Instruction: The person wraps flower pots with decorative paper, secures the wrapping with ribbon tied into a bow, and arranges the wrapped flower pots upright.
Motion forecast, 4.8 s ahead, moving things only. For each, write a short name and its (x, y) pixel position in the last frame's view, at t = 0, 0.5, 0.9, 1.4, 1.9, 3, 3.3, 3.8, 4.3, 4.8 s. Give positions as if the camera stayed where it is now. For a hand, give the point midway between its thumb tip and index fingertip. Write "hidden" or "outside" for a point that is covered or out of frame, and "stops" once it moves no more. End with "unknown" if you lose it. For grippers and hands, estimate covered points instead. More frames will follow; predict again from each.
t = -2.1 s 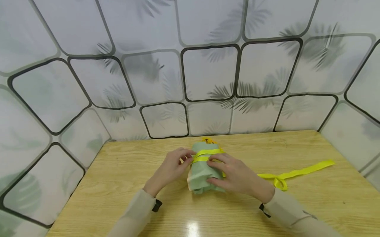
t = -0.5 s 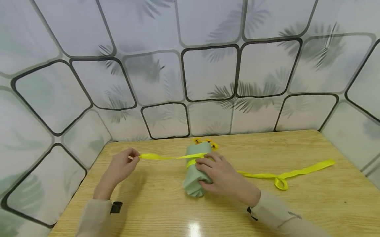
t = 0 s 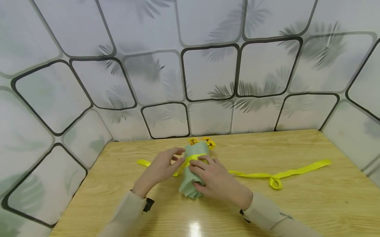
flower pot wrapped in green paper: (194, 169) (200, 169) (200, 169) (200, 170) (201, 170) (204, 171) (205, 171) (208, 171) stops
yellow ribbon: (194, 158) (201, 158) (198, 158) (198, 161) (197, 163) (202, 163) (203, 163) (209, 161) (210, 159) (210, 158)
left hand: (184, 156) (196, 159) (191, 160) (167, 161) (159, 168) (202, 169) (204, 174) (207, 173) (208, 165) (209, 161)
right hand: (190, 176) (197, 175) (196, 177) (196, 177) (197, 178) (203, 172) (204, 172) (214, 165) (212, 155) (210, 152)

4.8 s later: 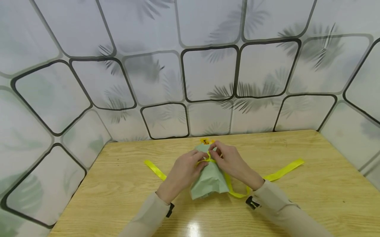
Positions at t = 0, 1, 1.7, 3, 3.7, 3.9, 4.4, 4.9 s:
left hand: (208, 162) (204, 160) (205, 156) (205, 157) (199, 160) stops
right hand: (210, 152) (212, 157) (213, 153) (213, 161) (220, 164) (219, 161) (218, 164) (223, 164)

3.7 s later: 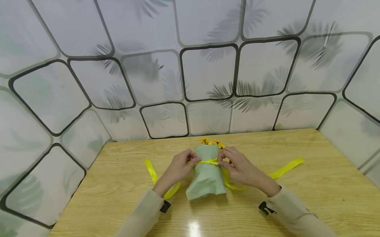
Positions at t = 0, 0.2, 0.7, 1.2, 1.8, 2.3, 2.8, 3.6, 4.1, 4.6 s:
left hand: (198, 160) (198, 160) (198, 161) (198, 162) (197, 162) (193, 167) stops
right hand: (219, 164) (218, 160) (217, 164) (223, 163) (222, 154) (226, 157) (227, 163) (245, 167) (247, 163) (248, 161)

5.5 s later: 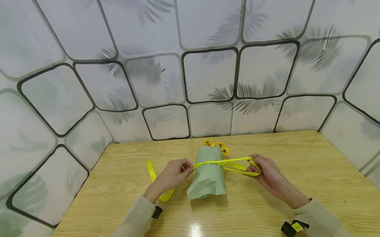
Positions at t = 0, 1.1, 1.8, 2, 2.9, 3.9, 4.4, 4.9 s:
left hand: (193, 170) (194, 170) (194, 171) (194, 171) (194, 171) (189, 172) (186, 174) (179, 173)
right hand: (250, 160) (245, 164) (259, 169) (264, 167) (281, 156) (299, 170) (293, 167) (289, 164)

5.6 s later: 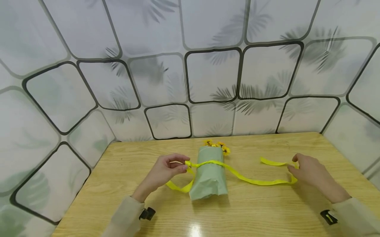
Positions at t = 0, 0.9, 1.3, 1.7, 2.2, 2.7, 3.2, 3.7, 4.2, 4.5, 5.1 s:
yellow ribbon: (214, 162) (214, 161) (214, 162) (213, 162) (213, 161) (212, 162) (211, 161) (206, 162) (198, 162) stops
left hand: (188, 163) (190, 162) (190, 162) (190, 163) (191, 163) (191, 164) (191, 164) (192, 162) (197, 163) (199, 164) (194, 157)
right hand: (291, 165) (281, 154) (273, 140) (255, 129) (228, 126) (207, 138) (208, 148) (204, 150) (200, 161) (201, 162) (202, 159)

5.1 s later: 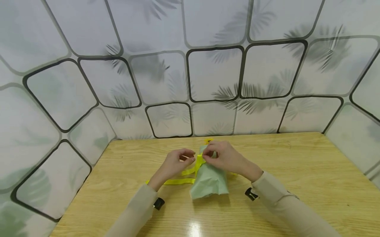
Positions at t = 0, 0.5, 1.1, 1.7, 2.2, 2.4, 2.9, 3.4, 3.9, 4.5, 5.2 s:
left hand: (194, 156) (197, 157) (188, 167) (199, 161) (197, 159) (197, 155) (197, 154) (193, 153) stops
right hand: (203, 158) (205, 155) (205, 154) (204, 155) (203, 157) (203, 157) (206, 159) (229, 165) (250, 175) (242, 167) (205, 163)

